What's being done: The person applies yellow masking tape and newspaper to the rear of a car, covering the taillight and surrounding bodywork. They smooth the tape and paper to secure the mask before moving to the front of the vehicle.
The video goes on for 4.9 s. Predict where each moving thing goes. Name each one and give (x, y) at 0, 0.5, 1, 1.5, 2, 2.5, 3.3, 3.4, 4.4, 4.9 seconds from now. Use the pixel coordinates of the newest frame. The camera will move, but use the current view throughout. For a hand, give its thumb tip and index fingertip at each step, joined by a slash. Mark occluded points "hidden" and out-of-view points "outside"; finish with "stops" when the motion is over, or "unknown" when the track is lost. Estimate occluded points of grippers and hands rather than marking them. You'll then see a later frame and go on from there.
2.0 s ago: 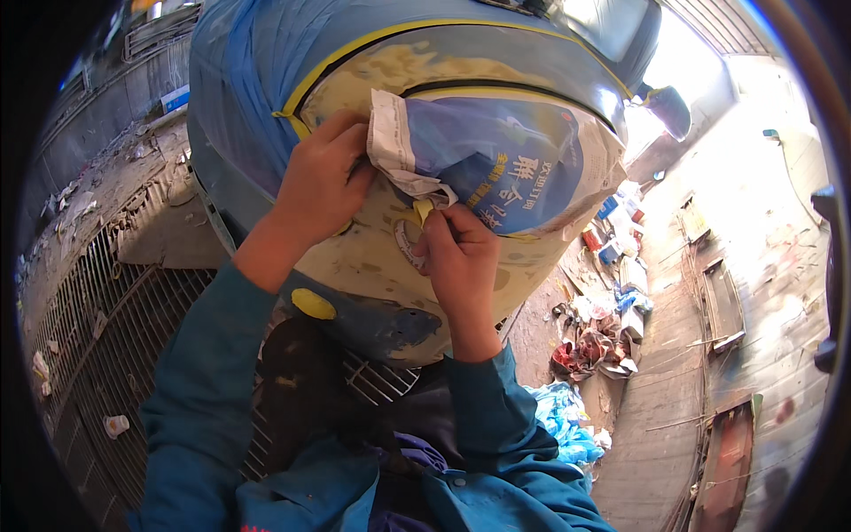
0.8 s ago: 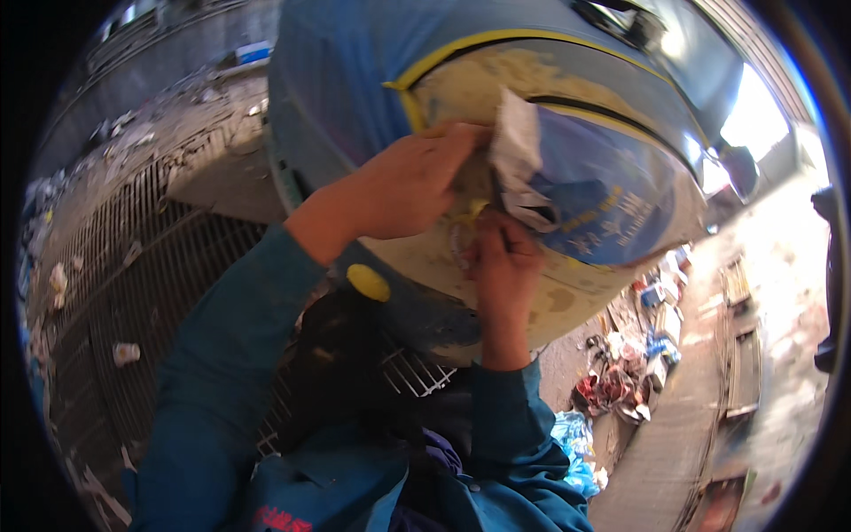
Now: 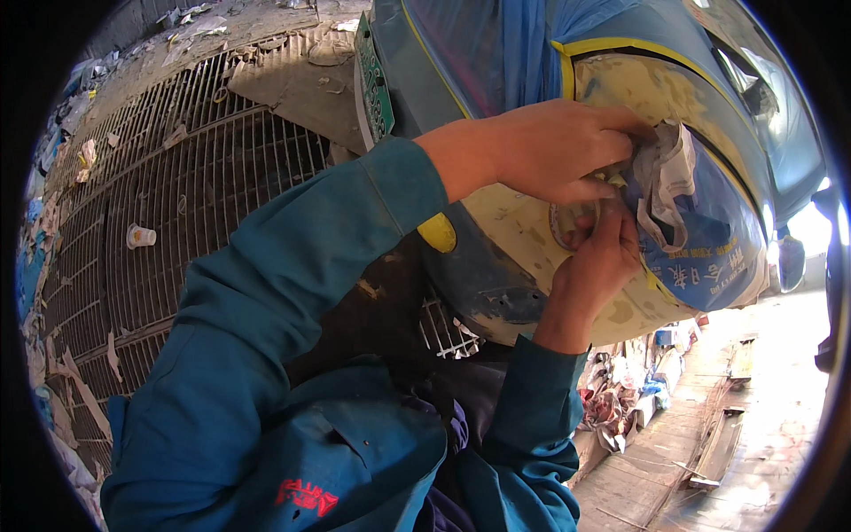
yellow masking tape roll: (574, 222) (573, 223) (572, 221) (577, 224) (595, 232) (586, 233) (565, 240) (564, 240) (577, 251) (575, 253)
left hand: (608, 189)/(622, 160) (603, 185)/(615, 166) (612, 180)/(629, 170) (621, 161)/(636, 156) (632, 156)/(646, 144) (629, 151)/(646, 136) (637, 156)/(652, 153) (632, 158)/(648, 155) (617, 181)/(645, 166) (613, 205)/(642, 167)
right hand: (610, 196)/(602, 187) (612, 192)/(602, 184) (611, 194)/(599, 186) (610, 204)/(603, 193) (603, 224)/(621, 217) (607, 223)/(611, 217) (598, 221)/(584, 223) (597, 221)/(583, 223) (608, 230)/(596, 235) (615, 236)/(594, 237)

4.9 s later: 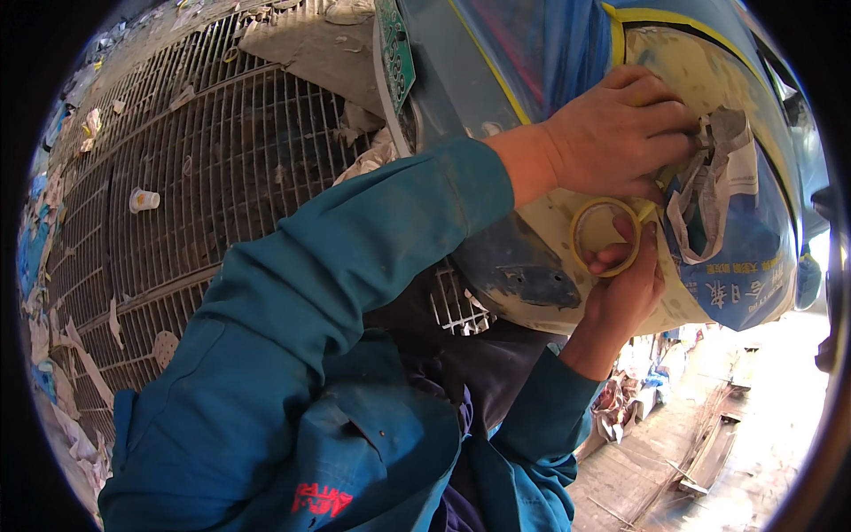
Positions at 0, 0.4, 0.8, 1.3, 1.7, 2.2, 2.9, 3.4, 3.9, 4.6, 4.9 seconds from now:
yellow masking tape roll: (605, 237) (506, 259) (520, 286) (513, 272) (507, 275) (560, 279) (707, 290) (708, 219) (699, 222) (691, 186) (694, 177)
blue printed newspaper sheet: (730, 223) (733, 227) (732, 225) (732, 225) (732, 225) (745, 226) (748, 224) (757, 236) (753, 235) (751, 242) (757, 246)
left hand: (652, 192)/(688, 156) (658, 191)/(690, 160) (625, 192)/(637, 162) (648, 236)/(662, 214) (654, 238)/(670, 227) (693, 290)/(747, 251) (691, 254)/(733, 220) (686, 191)/(721, 152) (673, 192)/(713, 157) (634, 178)/(677, 161) (686, 125)/(682, 127)
right hand: (650, 225)/(626, 223) (546, 216)/(519, 223) (545, 265)/(516, 278) (522, 295)/(510, 287) (491, 309)/(501, 290) (581, 299)/(555, 307) (753, 348)/(719, 310) (754, 257)/(733, 232) (746, 260)/(721, 234) (736, 222)/(712, 173) (713, 202)/(700, 166)

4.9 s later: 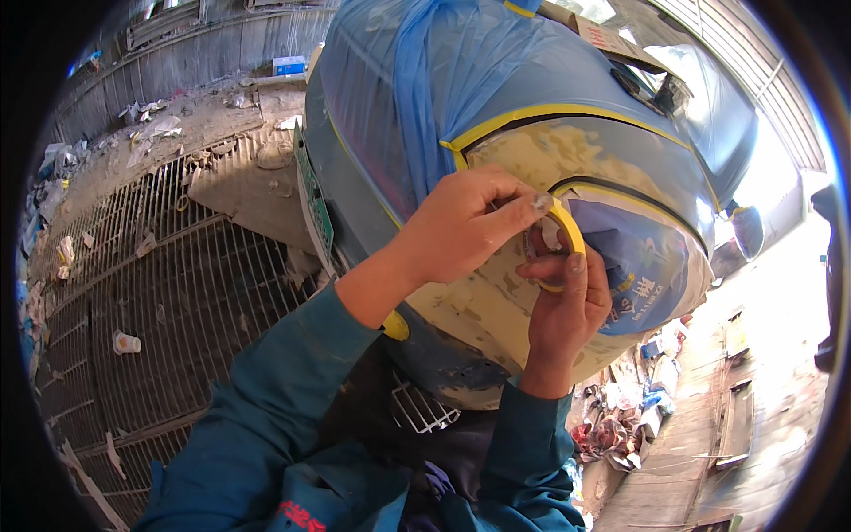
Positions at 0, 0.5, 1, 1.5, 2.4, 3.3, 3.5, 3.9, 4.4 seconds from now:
yellow masking tape roll: (555, 245) (537, 239) (530, 247) (528, 248) (494, 304) (500, 297) (498, 296) (482, 298) (467, 357)
left hand: (529, 210)/(532, 210) (552, 178)/(552, 171) (563, 179)/(572, 177) (561, 178)/(569, 170) (545, 187)/(577, 180) (529, 251)/(573, 185) (527, 258)/(574, 186) (523, 264)/(574, 188) (517, 251)/(521, 206)
right hand: (576, 257)/(560, 231) (551, 241)/(532, 229) (557, 237)/(520, 242) (551, 235)/(515, 241) (510, 276)/(478, 295) (524, 270)/(498, 294) (524, 270)/(498, 293) (507, 284)/(476, 293) (492, 338)/(465, 354)

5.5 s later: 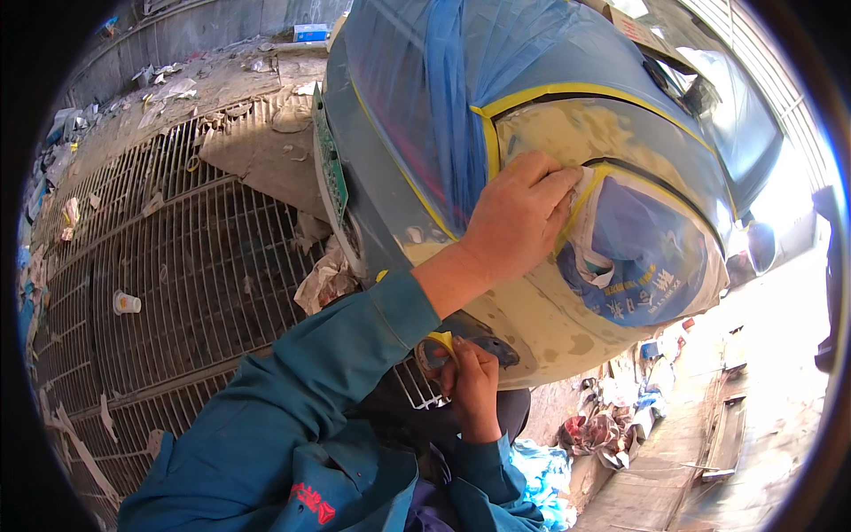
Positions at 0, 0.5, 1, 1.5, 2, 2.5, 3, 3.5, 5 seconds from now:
yellow masking tape roll: (437, 356) (468, 333) (516, 283) (506, 282) (490, 258) (493, 245) (492, 231) (492, 230) (499, 242)
left hand: (562, 194)/(580, 176) (545, 211)/(566, 181) (516, 273)/(526, 255) (504, 241)/(507, 229) (575, 152)/(581, 149) (585, 156)/(592, 157) (586, 160)/(591, 157) (591, 161)/(599, 160) (562, 169)/(602, 171)
right hand: (458, 337)/(434, 353) (497, 322)/(466, 328) (512, 295)/(511, 274) (501, 280)/(503, 265) (480, 239)/(471, 237) (466, 235)/(479, 243) (460, 225)/(473, 237) (460, 220)/(469, 238) (461, 223)/(479, 243)

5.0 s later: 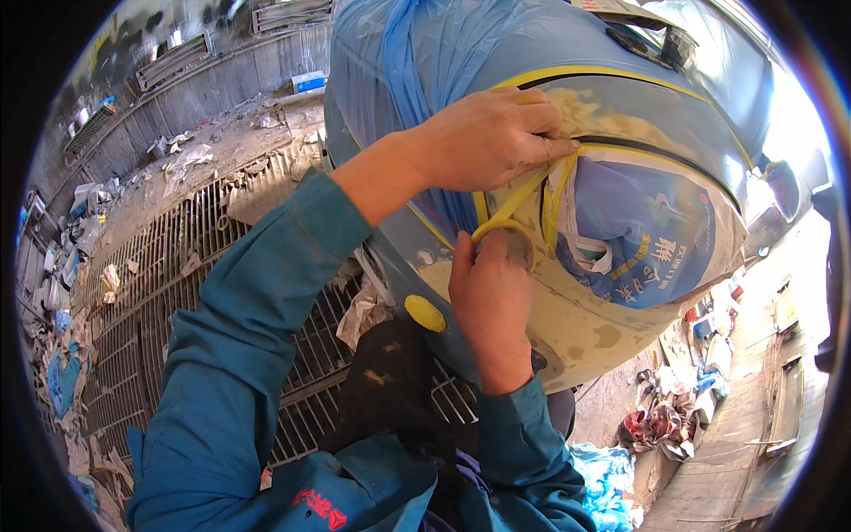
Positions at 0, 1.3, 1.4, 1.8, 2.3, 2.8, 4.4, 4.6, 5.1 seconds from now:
yellow masking tape roll: (501, 249) (550, 281) (549, 281) (545, 279) (484, 322) (479, 356) (518, 268) (514, 264) (507, 262)
left hand: (542, 162)/(580, 152) (538, 208)/(579, 150) (538, 213)/(577, 152) (547, 228)/(571, 156) (534, 222)/(544, 178) (520, 266)/(534, 250) (550, 166)/(555, 158) (545, 156)/(554, 145) (543, 190)/(564, 159)
right hand: (460, 238)/(482, 253) (514, 264)/(525, 286) (514, 263)/(525, 285) (508, 268)/(515, 287) (451, 329)/(464, 345) (461, 358)/(463, 368) (545, 237)/(519, 247) (542, 234)/(516, 247) (538, 232)/(512, 249)

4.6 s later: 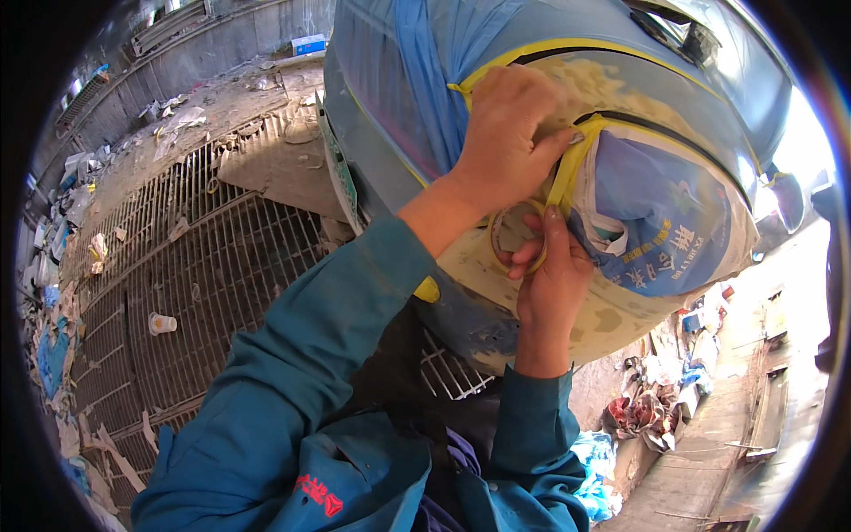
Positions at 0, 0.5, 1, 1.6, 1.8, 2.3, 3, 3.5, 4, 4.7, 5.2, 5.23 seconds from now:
yellow masking tape roll: (520, 237) (512, 235) (509, 234) (383, 301) (393, 321) (409, 353) (437, 364) (454, 374) (462, 379) (559, 334) (618, 325) (621, 322)
left hand: (562, 128)/(574, 117) (556, 162)/(582, 132) (549, 172)/(581, 131) (546, 193)/(578, 130) (556, 225)/(584, 144) (593, 250)/(619, 169) (625, 266)/(664, 249) (589, 260)/(620, 252) (587, 233)/(611, 231) (521, 318)/(537, 314) (531, 235)/(541, 233) (532, 233)/(543, 231)
right hand: (552, 208)/(522, 219) (547, 206)/(518, 221) (544, 202)/(515, 219) (400, 262)/(378, 277) (405, 291)/(382, 311) (421, 326)/(402, 344) (450, 339)/(427, 354) (472, 349)/(448, 363) (481, 356)/(457, 369) (534, 339)/(549, 332) (596, 295)/(614, 329) (598, 292)/(617, 327)

